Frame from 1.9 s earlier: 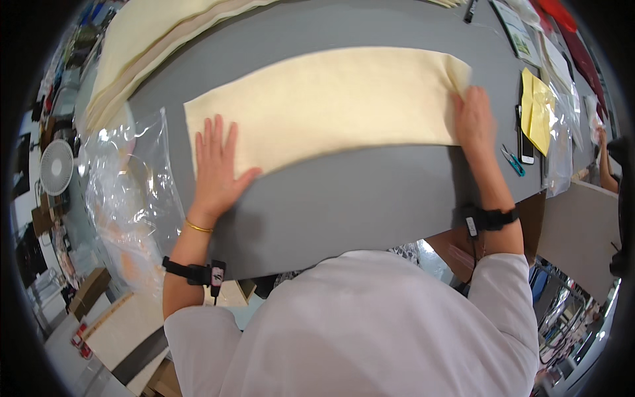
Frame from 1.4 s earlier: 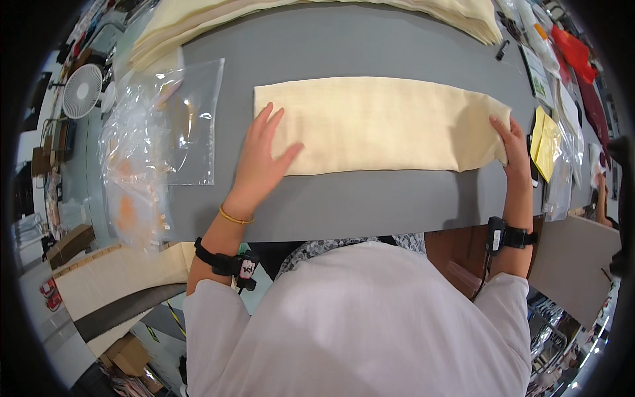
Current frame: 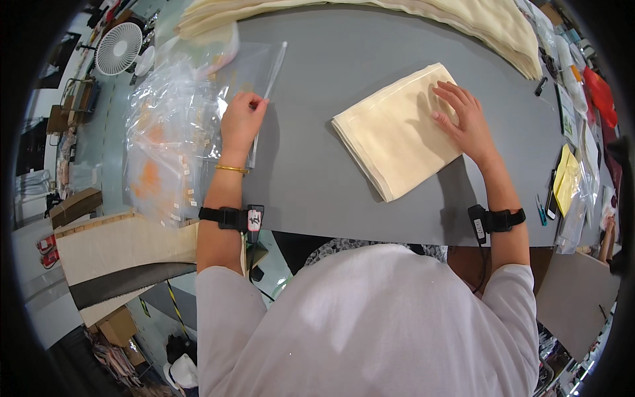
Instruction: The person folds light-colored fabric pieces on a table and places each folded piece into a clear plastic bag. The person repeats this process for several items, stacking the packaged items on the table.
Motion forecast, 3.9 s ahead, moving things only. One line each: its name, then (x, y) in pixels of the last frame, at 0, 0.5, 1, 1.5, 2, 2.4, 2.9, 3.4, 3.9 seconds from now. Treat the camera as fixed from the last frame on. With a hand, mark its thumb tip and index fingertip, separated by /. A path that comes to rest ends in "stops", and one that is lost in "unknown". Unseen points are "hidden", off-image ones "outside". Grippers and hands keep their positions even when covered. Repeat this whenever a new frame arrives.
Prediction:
cream fabric piece: (399, 131) (403, 131) (421, 158) (397, 157) (362, 115) (355, 95) (365, 109) (353, 109) (357, 112)
clear plastic bag: (238, 97) (271, 63) (335, 106) (368, 103) (359, 108) (359, 99) (367, 111) (358, 110) (364, 114)
left hand: (266, 103)/(258, 106) (283, 89)/(288, 77) (356, 146)/(357, 131) (349, 140)/(370, 118) (390, 228)/(402, 195) (401, 204)/(391, 153) (363, 186)/(359, 164) (369, 159)/(381, 118) (375, 157)/(390, 130)
right hand: (433, 115)/(436, 91) (428, 107)/(436, 80) (396, 154)/(396, 127) (366, 156)/(374, 123) (391, 152)/(371, 130) (366, 122)/(349, 96) (359, 170)/(343, 144) (376, 168)/(368, 124) (431, 128)/(431, 119)

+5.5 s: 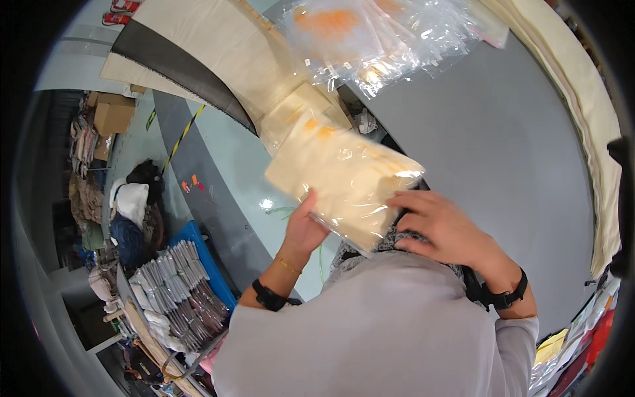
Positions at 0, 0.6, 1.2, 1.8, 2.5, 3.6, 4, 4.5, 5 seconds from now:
cream fabric piece: (342, 181) (290, 120) (311, 134) stops
clear plastic bag: (344, 183) (291, 122) (312, 135) stops
cream fabric piece: (580, 84) (580, 84) (580, 84) (580, 84) (609, 167) (546, 212) (571, 245) (533, 235) (521, 232)
left hand: (312, 188)/(332, 178) (298, 124)/(309, 123) (305, 147)/(311, 148) (442, 25)/(442, 29) (557, 73)/(553, 83) (535, 294)/(538, 296) (545, 317)/(546, 311) (568, 195)/(567, 199) (572, 178)/(573, 177)
right hand: (406, 244)/(410, 233) (485, 196)/(487, 201) (512, 218)/(516, 227) (598, 235)/(599, 231) (597, 281)/(599, 276) (538, 307)/(538, 309) (541, 317)/(538, 316) (497, 349)/(492, 356) (469, 363)/(463, 369)

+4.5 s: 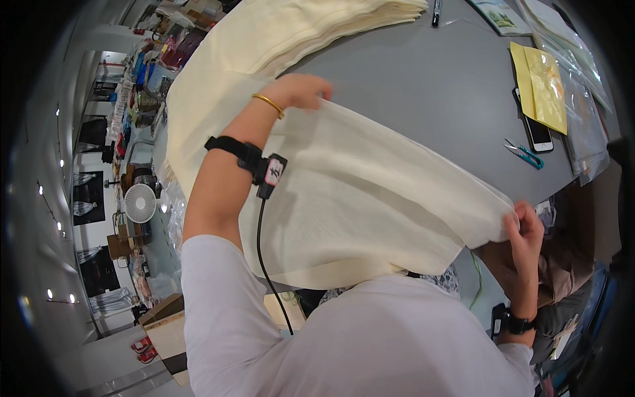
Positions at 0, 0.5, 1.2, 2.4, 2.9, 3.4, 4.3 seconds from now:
cream fabric piece: (332, 194) (342, 196) (313, 250) (220, 148) (202, 150) (280, 134) (318, 177)
left hand: (316, 106)/(329, 97) (300, 99)/(305, 91) (276, 278)/(263, 279) (98, 249)/(93, 249) (79, 272)/(73, 268) (74, 229)/(63, 219) (253, 249)/(250, 248)
right hand: (506, 216)/(515, 225) (529, 239)/(534, 249) (471, 125)/(463, 117) unknown

